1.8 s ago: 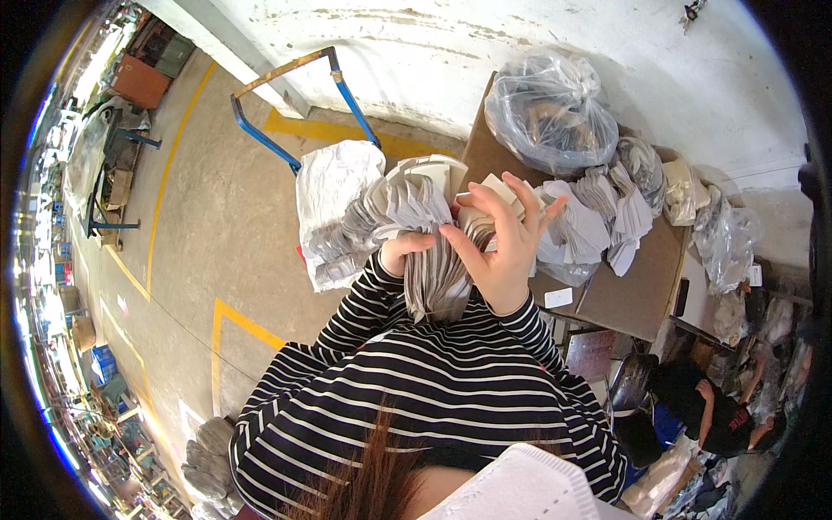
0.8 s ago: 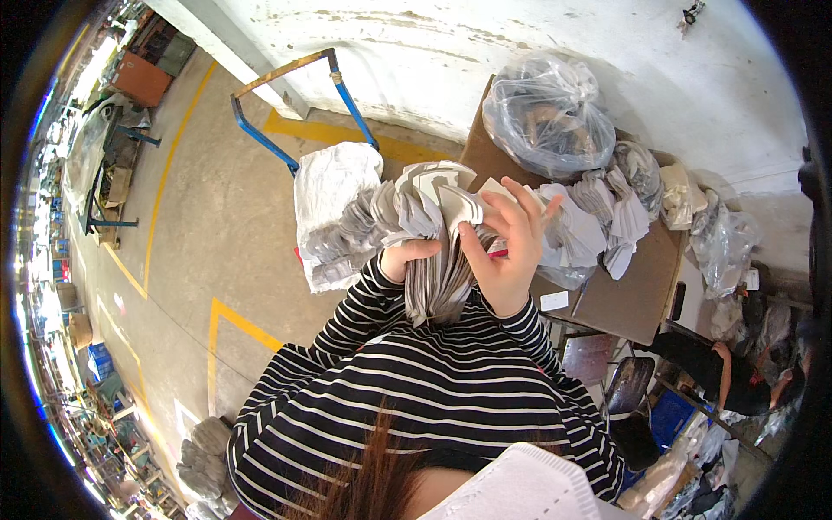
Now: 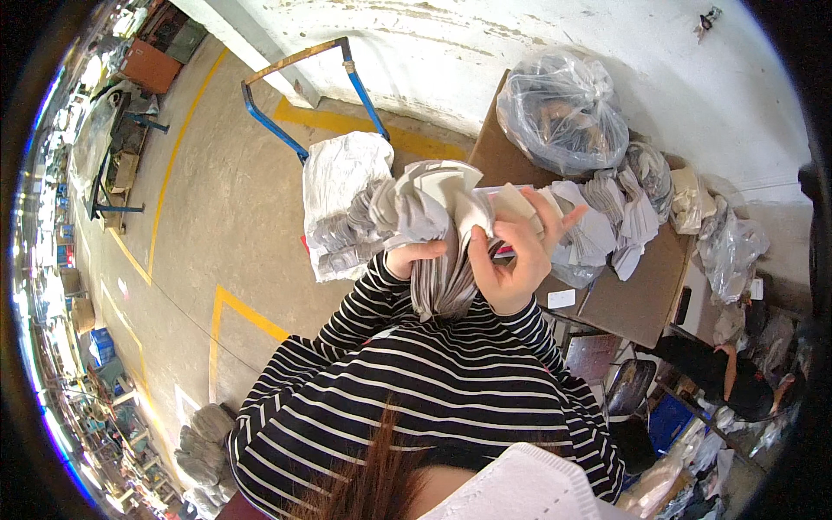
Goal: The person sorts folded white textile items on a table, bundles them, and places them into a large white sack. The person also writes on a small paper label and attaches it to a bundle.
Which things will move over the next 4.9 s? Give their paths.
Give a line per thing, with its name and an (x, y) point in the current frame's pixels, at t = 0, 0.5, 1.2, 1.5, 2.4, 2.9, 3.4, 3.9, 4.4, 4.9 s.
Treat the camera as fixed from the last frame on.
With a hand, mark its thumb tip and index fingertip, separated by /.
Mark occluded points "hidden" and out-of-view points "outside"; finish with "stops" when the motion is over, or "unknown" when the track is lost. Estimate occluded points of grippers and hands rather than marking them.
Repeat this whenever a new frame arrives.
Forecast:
left hand: (439, 250)/(451, 208) (461, 239)/(461, 199) (450, 235)/(467, 201) (432, 229)/(472, 192) (419, 234)/(444, 192) (417, 234)/(445, 192) (434, 241)/(462, 200) (445, 245)/(467, 198) (459, 249)/(474, 202) (461, 246)/(479, 205)
right hand: (478, 229)/(496, 223) (474, 220)/(491, 181) (496, 209)/(508, 195) (519, 208)/(530, 178) (500, 222)/(516, 174) (506, 224)/(504, 208) (497, 223)/(513, 224) (485, 219)/(527, 212) (515, 219)/(498, 191) (503, 222)/(484, 211)

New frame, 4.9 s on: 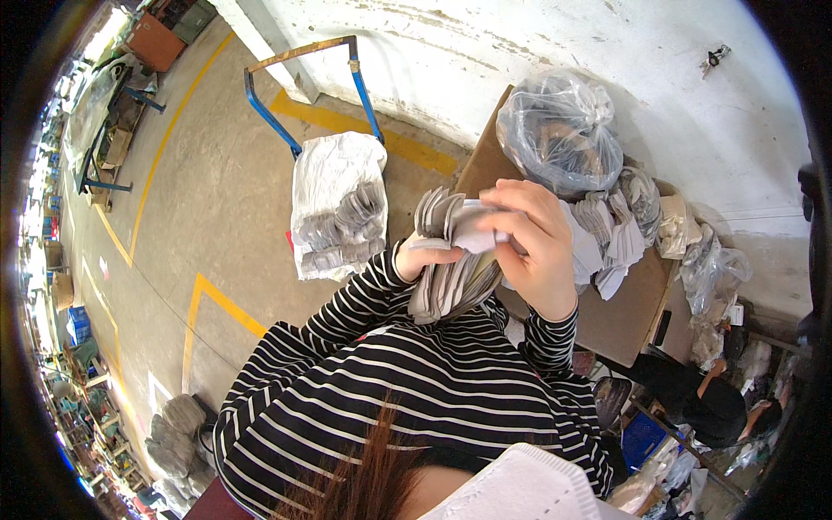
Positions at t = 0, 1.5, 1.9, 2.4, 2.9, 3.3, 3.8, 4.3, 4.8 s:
bundle of white fabric pieces with label: (455, 255) (454, 266) (455, 257) (457, 256) (461, 239) (451, 231) (479, 226) (454, 240) (457, 249)
left hand: (459, 255)/(478, 216) (450, 269)/(482, 221) (452, 261)/(487, 211) (454, 262)/(484, 215) (434, 224)/(461, 185) (442, 195)/(469, 203) (451, 202)/(477, 209) (437, 215)/(459, 215) (434, 243)/(457, 227)
right hand: (504, 235)/(489, 223) (484, 242)/(479, 229) (487, 233)/(484, 220) (494, 229)/(486, 210) (570, 239)/(598, 217) (460, 248)/(477, 223) (517, 238)/(526, 216) (487, 275)/(491, 267) (507, 259)/(512, 255)

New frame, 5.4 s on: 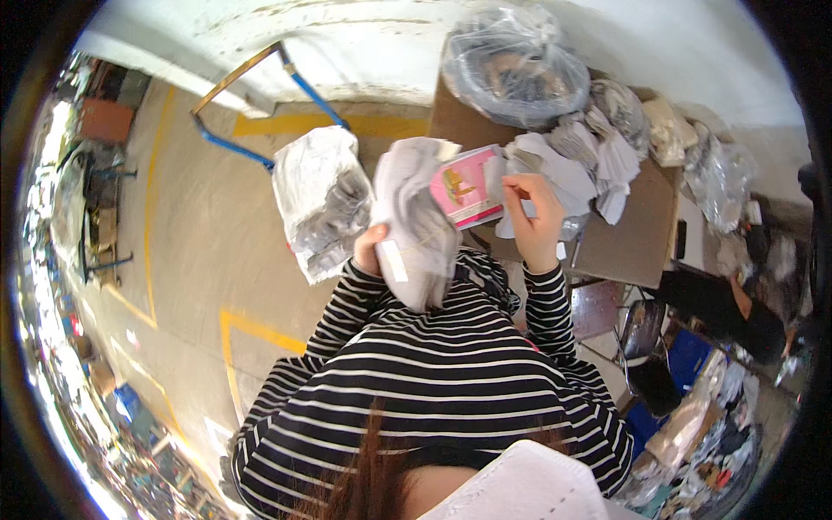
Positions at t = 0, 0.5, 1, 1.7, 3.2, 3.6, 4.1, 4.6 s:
bundle of white fabric pieces with label: (416, 224) (392, 214) (384, 226) (361, 276) (301, 206) (302, 198) stops
bundle of white-grey fabric pieces: (556, 169) (556, 169) (549, 155) (557, 151) (327, 183) (335, 193) stops
left hand: (378, 229)/(406, 203) (350, 212)/(373, 197) (346, 226)/(367, 214) (335, 286)/(349, 272) (294, 210)/(286, 211) (332, 236)/(339, 236) (387, 232)/(398, 235) (505, 168)/(505, 173)
right hand: (510, 190)/(511, 181) (576, 173)/(590, 152) (564, 172)/(575, 147) (565, 157)/(579, 129) (319, 198)/(323, 187) (335, 239)/(336, 239) (517, 226)/(522, 226) (537, 200)/(541, 208)

